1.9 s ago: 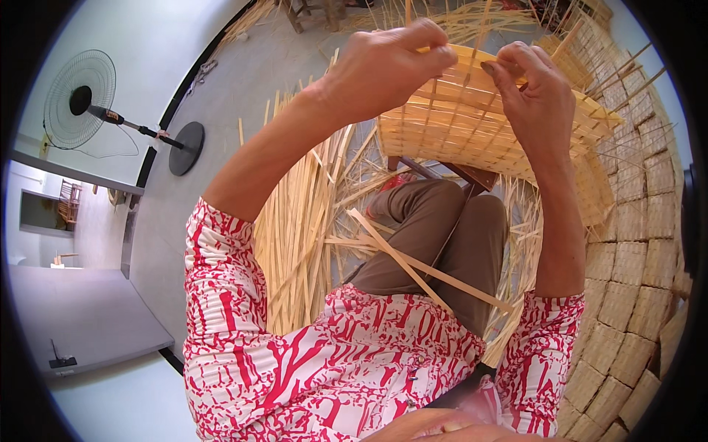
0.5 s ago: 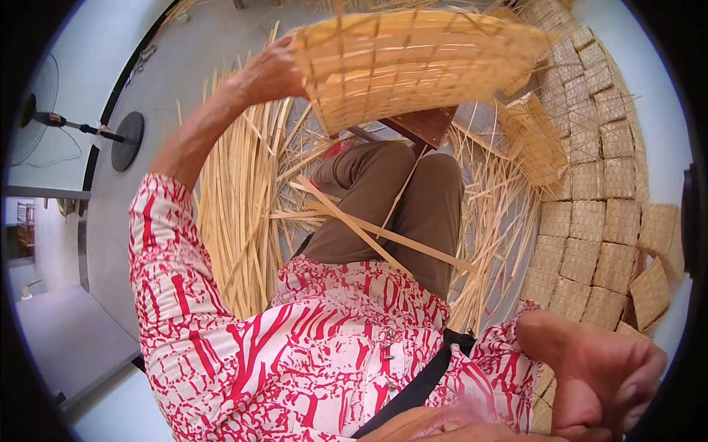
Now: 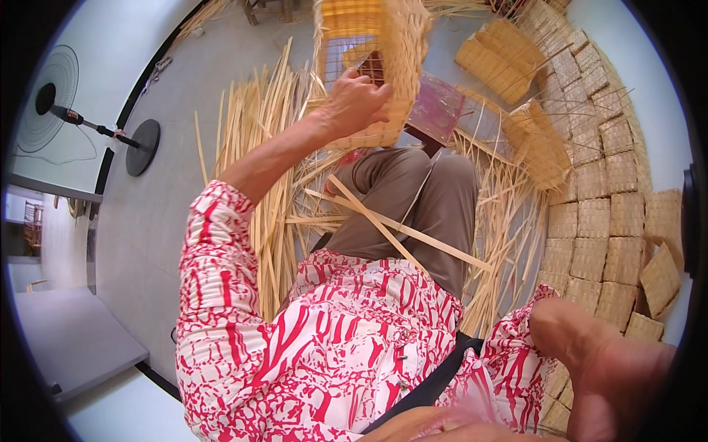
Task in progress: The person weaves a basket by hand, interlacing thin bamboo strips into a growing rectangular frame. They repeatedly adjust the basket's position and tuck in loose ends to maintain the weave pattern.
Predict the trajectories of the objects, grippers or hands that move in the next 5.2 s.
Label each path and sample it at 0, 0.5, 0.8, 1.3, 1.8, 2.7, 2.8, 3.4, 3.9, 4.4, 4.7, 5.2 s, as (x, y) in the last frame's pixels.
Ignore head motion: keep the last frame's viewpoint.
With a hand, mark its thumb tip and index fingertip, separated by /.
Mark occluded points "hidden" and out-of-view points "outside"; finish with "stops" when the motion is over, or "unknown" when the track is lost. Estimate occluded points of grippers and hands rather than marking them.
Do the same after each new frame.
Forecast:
partly woven rectangular bamboo basket: (371, 66) (376, 45) (399, 56) (417, 71) (410, 70) (404, 71) (406, 69) (405, 62) (407, 57) (390, 53) (397, 63) (407, 65)
left hand: (386, 120)/(383, 97) (473, 91)/(471, 76) (499, 133)/(500, 99) (523, 28)/(540, 36) (518, 35)/(524, 39) (460, 33)/(456, 31) (461, 31)/(454, 29) (465, 24)/(460, 23) (466, 37)/(473, 31) (484, 27)/(485, 29) (461, 46)/(468, 46) (424, 78)/(435, 73)

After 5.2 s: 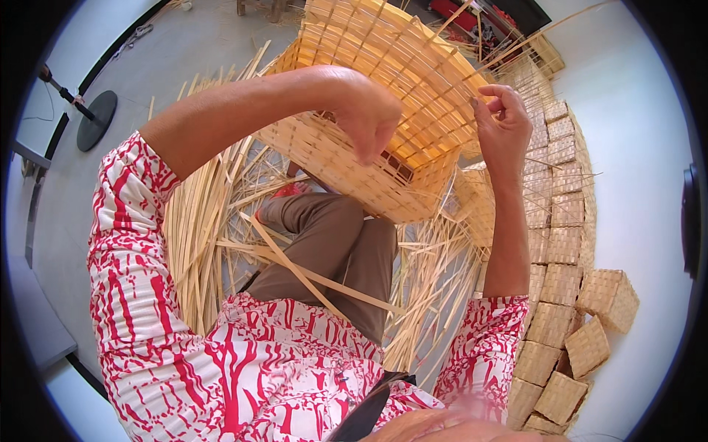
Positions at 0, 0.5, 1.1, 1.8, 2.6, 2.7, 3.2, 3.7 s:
partly woven rectangular bamboo basket: (374, 110) (384, 118) (377, 122) (383, 127) (364, 110) (363, 107) (360, 113) (365, 121)
left hand: (388, 131)/(401, 126) (457, 66)/(461, 63) (454, 71)/(452, 66) (448, 72)/(451, 68) (417, 44)/(414, 38) (389, 48)/(388, 41) (438, 42)/(442, 41) (434, 48)/(420, 39)
right hand: (480, 103)/(484, 101) (481, 92)/(484, 93) (476, 96)/(482, 99) (476, 102)/(494, 88) (476, 89)/(497, 65) (460, 69)/(474, 46) (433, 43)/(433, 50) (431, 42)/(431, 50)

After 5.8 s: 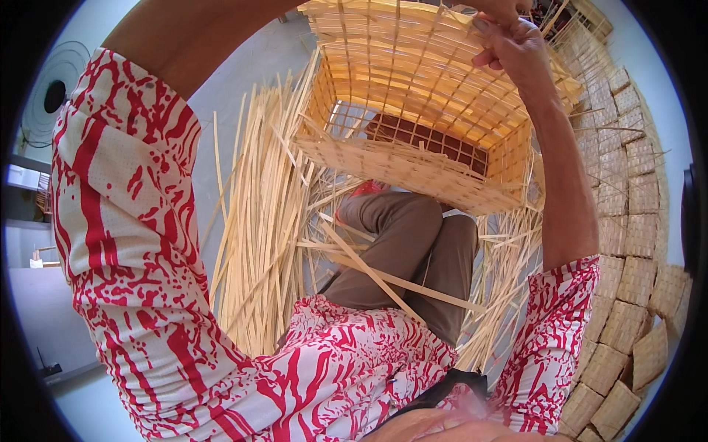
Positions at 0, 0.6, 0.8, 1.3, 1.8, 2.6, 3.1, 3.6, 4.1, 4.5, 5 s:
partly woven rectangular bamboo basket: (426, 110) (421, 114) (429, 122) (434, 101) (422, 98) (414, 106) (407, 111) (415, 109) (415, 108) (420, 107) (417, 112)
left hand: (489, 5)/(487, 5) (480, 21)/(474, 13) (485, 26)/(478, 21) (418, 31)/(412, 27) (411, 25)/(405, 21) outside outside outside/(403, 1) outside outside outside
right hand: (480, 27)/(476, 24) (482, 18)/(471, 24) (480, 17)/(474, 31) (482, 19)/(476, 21) (439, 19)/(435, 9) (440, 15)/(438, 12) (439, 24)/(431, 16) (457, 43)/(426, 19) (521, 26)/(520, 8) (447, 12)/(471, 11) (441, 18)/(468, 25)

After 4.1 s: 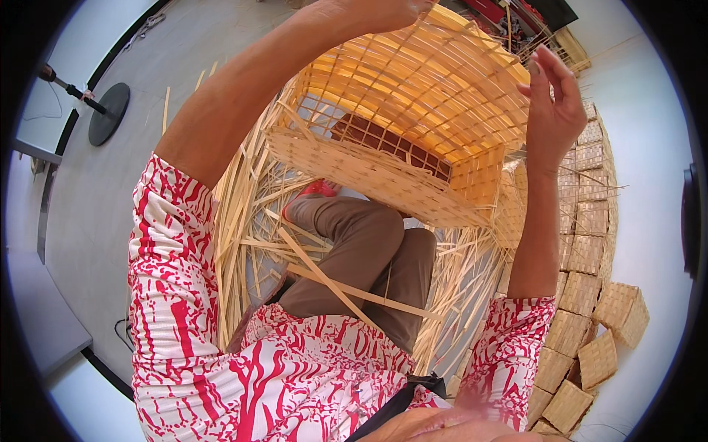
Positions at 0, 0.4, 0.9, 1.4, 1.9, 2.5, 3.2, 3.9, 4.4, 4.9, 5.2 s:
partly woven rectangular bamboo basket: (404, 116) (408, 115) (404, 119) (402, 111) (399, 123) (408, 118) (409, 107) (412, 111) (404, 111) (411, 108) (426, 115)
left hand: outside outside (429, 1)/(431, 6) outside (402, 4)/(403, 1) outside outside (443, 47)/(436, 35) (454, 49)/(447, 32) (430, 26)/(430, 26) (444, 46)/(441, 43)
right hand: (532, 63)/(537, 47) (464, 30)/(483, 34) (454, 33)/(475, 46) (480, 45)/(493, 34) outside outside (438, 50)/(427, 48) (459, 65)/(457, 54) (461, 58)/(461, 37) (444, 82)/(430, 67) (440, 111)/(450, 78)

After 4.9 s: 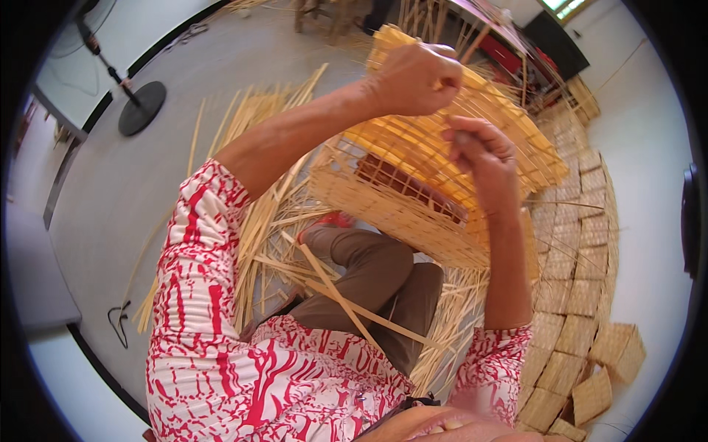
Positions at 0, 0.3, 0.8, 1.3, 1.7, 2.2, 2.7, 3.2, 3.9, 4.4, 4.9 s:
partly woven rectangular bamboo basket: (431, 155) (443, 161) (433, 163) (436, 167) (438, 167) (431, 170) (433, 163) (359, 126) (427, 140) (455, 170) (445, 184)
left hand: (453, 86)/(454, 85) (463, 104)/(461, 101) (448, 96)/(445, 88) (445, 86)/(440, 76) (428, 87)/(435, 83) (437, 86)/(429, 61) (378, 92)/(378, 78) (281, 79)/(282, 73) (431, 190)/(410, 157) (386, 138)/(369, 109) (371, 127)/(369, 123)
right hand: (460, 135)/(450, 121) (455, 159)/(465, 131) (471, 89)/(484, 95) (469, 93)/(486, 99) (465, 96)/(480, 105) (468, 102)/(481, 106) (400, 249)/(400, 230) (382, 174)/(386, 161) (483, 180)/(471, 171) (506, 254)/(498, 253) (486, 164)/(517, 128)

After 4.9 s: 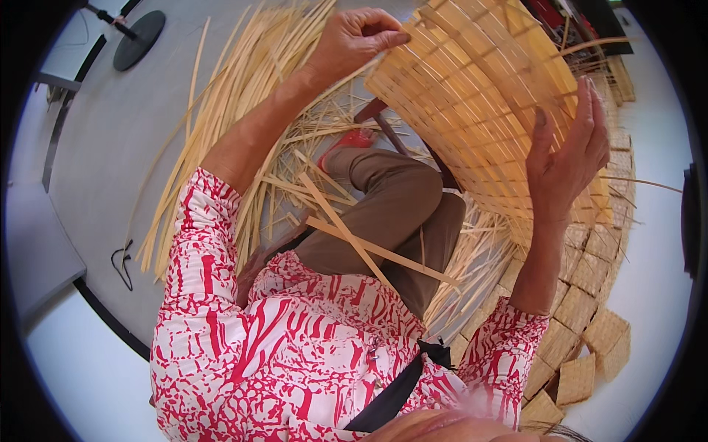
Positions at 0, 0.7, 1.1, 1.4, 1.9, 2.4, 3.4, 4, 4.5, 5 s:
partly woven rectangular bamboo basket: (492, 116) (476, 112) (471, 123) (470, 126) (481, 133) (476, 131) (471, 123) (457, 93) (453, 88) (448, 74)
left hand: (407, 39)/(405, 36) (419, 85)/(442, 51) (410, 102)/(448, 77) (407, 97)/(435, 75) (455, 144)/(495, 115) (456, 130)/(491, 109) (465, 142)/(498, 130) (466, 144)/(503, 133) (476, 162)/(510, 156) (491, 166)/(513, 165)
right hand: (544, 106)/(583, 80) (515, 70)/(514, 55) (519, 75)/(519, 55) (508, 73)/(524, 55) (501, 68)/(516, 57) (489, 61)/(506, 47) (492, 32)/(524, 18) (521, 89)/(533, 74) (519, 87)/(535, 73) (514, 80)/(532, 66)

